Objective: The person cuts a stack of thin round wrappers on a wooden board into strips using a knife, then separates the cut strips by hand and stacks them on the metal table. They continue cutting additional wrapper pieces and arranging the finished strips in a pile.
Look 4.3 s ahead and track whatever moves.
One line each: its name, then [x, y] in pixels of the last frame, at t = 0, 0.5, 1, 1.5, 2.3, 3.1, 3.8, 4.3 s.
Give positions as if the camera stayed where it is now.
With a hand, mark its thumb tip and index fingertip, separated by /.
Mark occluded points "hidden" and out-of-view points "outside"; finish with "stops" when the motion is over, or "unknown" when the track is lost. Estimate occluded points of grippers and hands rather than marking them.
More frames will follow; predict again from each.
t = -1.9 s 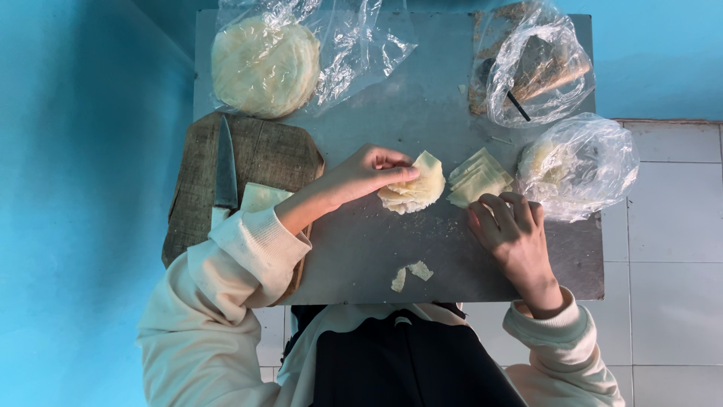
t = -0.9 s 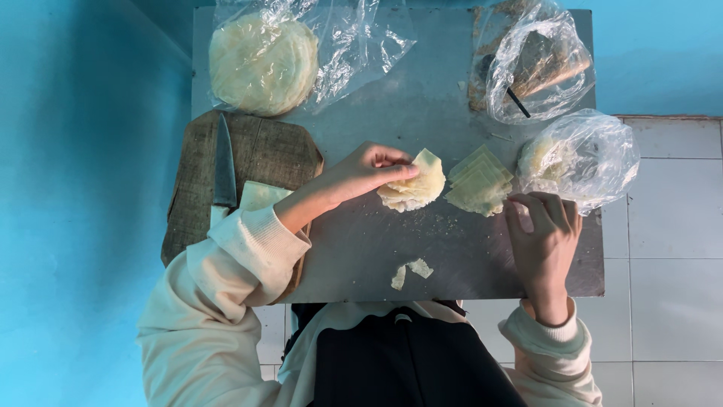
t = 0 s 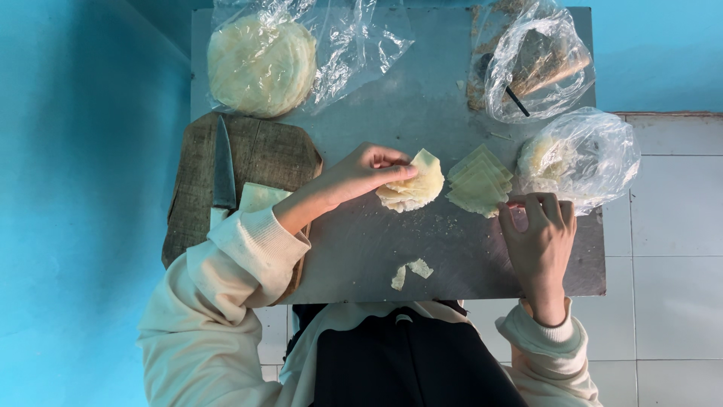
stack of cut wrapper pieces: [410, 188] [415, 196] [420, 205] [416, 211] [415, 207] [418, 210] [416, 211] [423, 218]
thin pale wrapper piece: hidden [431, 184] [434, 190] [430, 196] [429, 185] [434, 185] [432, 184] [458, 189]
left hand: [412, 173]/[420, 171] [418, 187]/[423, 192] [423, 192]/[432, 192] [427, 177]/[393, 200] [419, 177]/[432, 182] [428, 208]/[432, 203] [424, 210]/[438, 195] [420, 226]/[440, 205]
right hand: [503, 206]/[513, 203] [461, 194]/[467, 168] [457, 185]/[462, 174] [456, 187]/[455, 175] [424, 214]/[428, 200] [446, 197]/[445, 189] [434, 203]/[444, 187] [474, 175]/[475, 170]

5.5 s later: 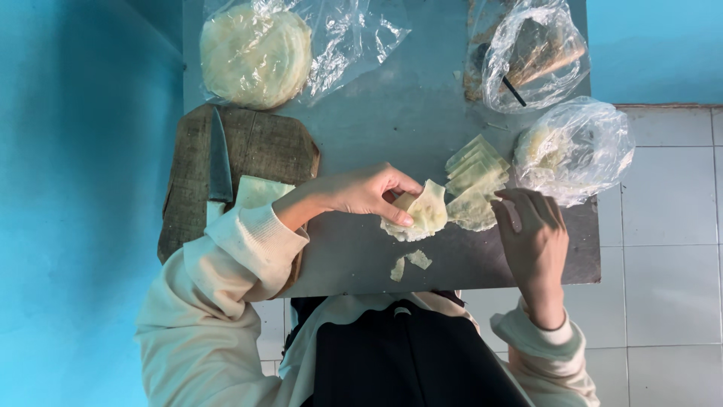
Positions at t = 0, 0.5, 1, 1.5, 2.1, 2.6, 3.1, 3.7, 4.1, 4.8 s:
stack of cut wrapper pieces: [413, 217] [411, 214] [411, 214] [412, 215] [412, 215] [411, 216] [411, 215] [407, 214] [406, 208] [405, 202]
thin pale wrapper piece: [474, 207] [469, 207] [469, 207] [471, 199] [471, 194] [471, 193] [474, 189] [474, 189] hidden hidden
thin pale wrapper piece: [427, 207] [424, 204] [425, 204] [425, 205] [425, 205] [425, 205] [424, 205] [430, 201] [464, 197] [467, 207]
left hand: [410, 229]/[424, 217] [406, 225]/[425, 211] [408, 225]/[425, 211] [410, 224]/[421, 214] [409, 227]/[427, 212] [409, 226]/[420, 215] [410, 226]/[418, 217] [409, 218]/[433, 199] [415, 199]/[433, 195] [411, 191]/[429, 188]
right hand: [494, 203]/[499, 193] [473, 194]/[481, 189] [472, 193]/[480, 187] [483, 183]/[491, 177] [479, 175]/[486, 169] [495, 178]/[498, 164] [498, 201]/[482, 170] [436, 207]/[439, 190] [481, 197]/[490, 189] [478, 201]/[486, 198]

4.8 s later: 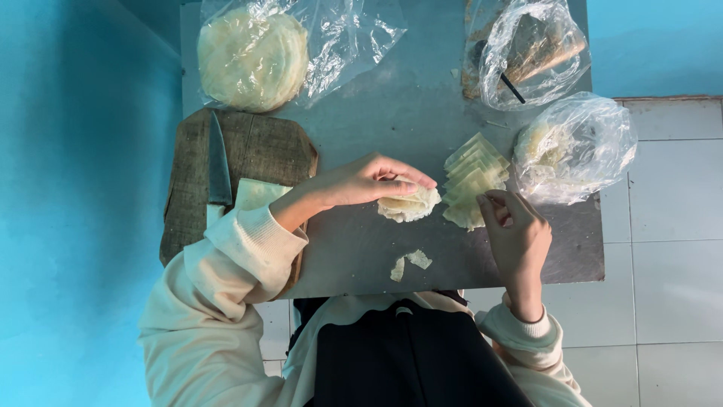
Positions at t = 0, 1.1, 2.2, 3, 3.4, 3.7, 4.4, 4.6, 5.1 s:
stack of cut wrapper pieces: [408, 201] [409, 203] [409, 207] [415, 220] [416, 222] [415, 224] [407, 214] [403, 217] [405, 235]
thin pale wrapper piece: hidden hidden [418, 192] [443, 191] [447, 191] [463, 188] [449, 197] [447, 208] [449, 238]
left hand: [414, 190]/[432, 187] [415, 194]/[435, 189] [418, 216]/[442, 160] [411, 235]/[436, 172] [417, 225]/[427, 177] [422, 225]/[444, 192] [426, 199]/[429, 198] [425, 208]/[430, 203] [423, 238]/[437, 229]
right hand: [482, 199]/[491, 195] [483, 204]/[504, 187] [426, 212]/[424, 199] [480, 178]/[469, 176] [485, 176]/[472, 175] [496, 177]/[483, 173] [452, 218]/[472, 187] [452, 221]/[457, 185] [452, 237]/[461, 226]

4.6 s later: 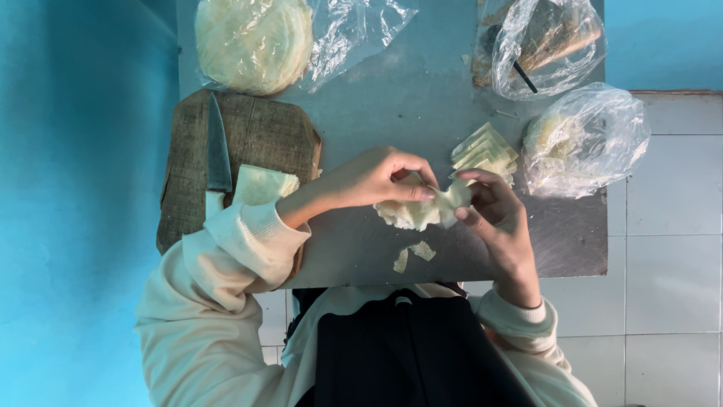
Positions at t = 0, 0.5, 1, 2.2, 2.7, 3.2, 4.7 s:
stack of cut wrapper pieces: [407, 207] [408, 226] [406, 216] [405, 211] [405, 210] [414, 207] [412, 203]
thin pale wrapper piece: [452, 199] [452, 230] [468, 253] [472, 201] [473, 200] stops
left hand: [430, 199]/[435, 193] [426, 229]/[440, 220] [427, 206]/[440, 205] [423, 201]/[435, 200] [422, 202]/[435, 201] [409, 209]/[439, 156] [416, 193]/[444, 151]
right hand: [456, 212]/[462, 175] [456, 228]/[465, 218] [480, 244]/[489, 234] [479, 190]/[488, 183] [476, 194]/[489, 179] [478, 192]/[480, 177] [445, 194]/[451, 168]

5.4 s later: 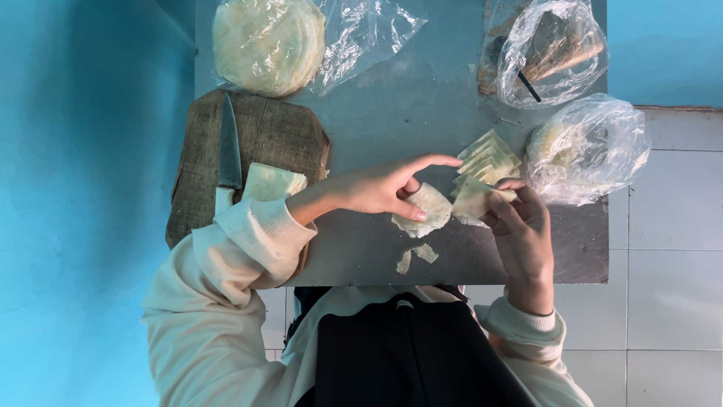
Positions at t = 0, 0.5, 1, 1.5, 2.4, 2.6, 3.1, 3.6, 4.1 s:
thin pale wrapper piece: [477, 200] [544, 197] [482, 217] [482, 217] [477, 215] stops
left hand: [423, 220]/[458, 162] [422, 218]/[457, 167] [422, 219]/[456, 172] stops
right hand: [497, 196]/[499, 186] [550, 194]/[567, 179] [490, 207]/[503, 199] [495, 216]/[509, 200] [494, 205]/[509, 189] [493, 207]/[505, 192] [492, 207]/[505, 193] [484, 205]/[490, 198] [489, 202]/[491, 195]

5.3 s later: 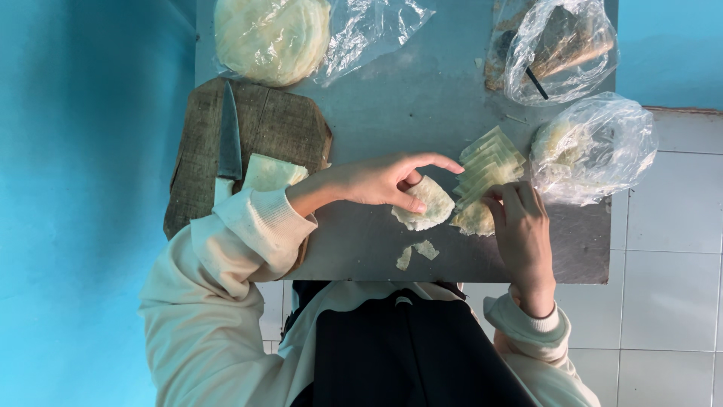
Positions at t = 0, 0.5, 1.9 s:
right hand: [486, 200]/[492, 195] [497, 190]/[500, 187] [496, 204]/[492, 195]

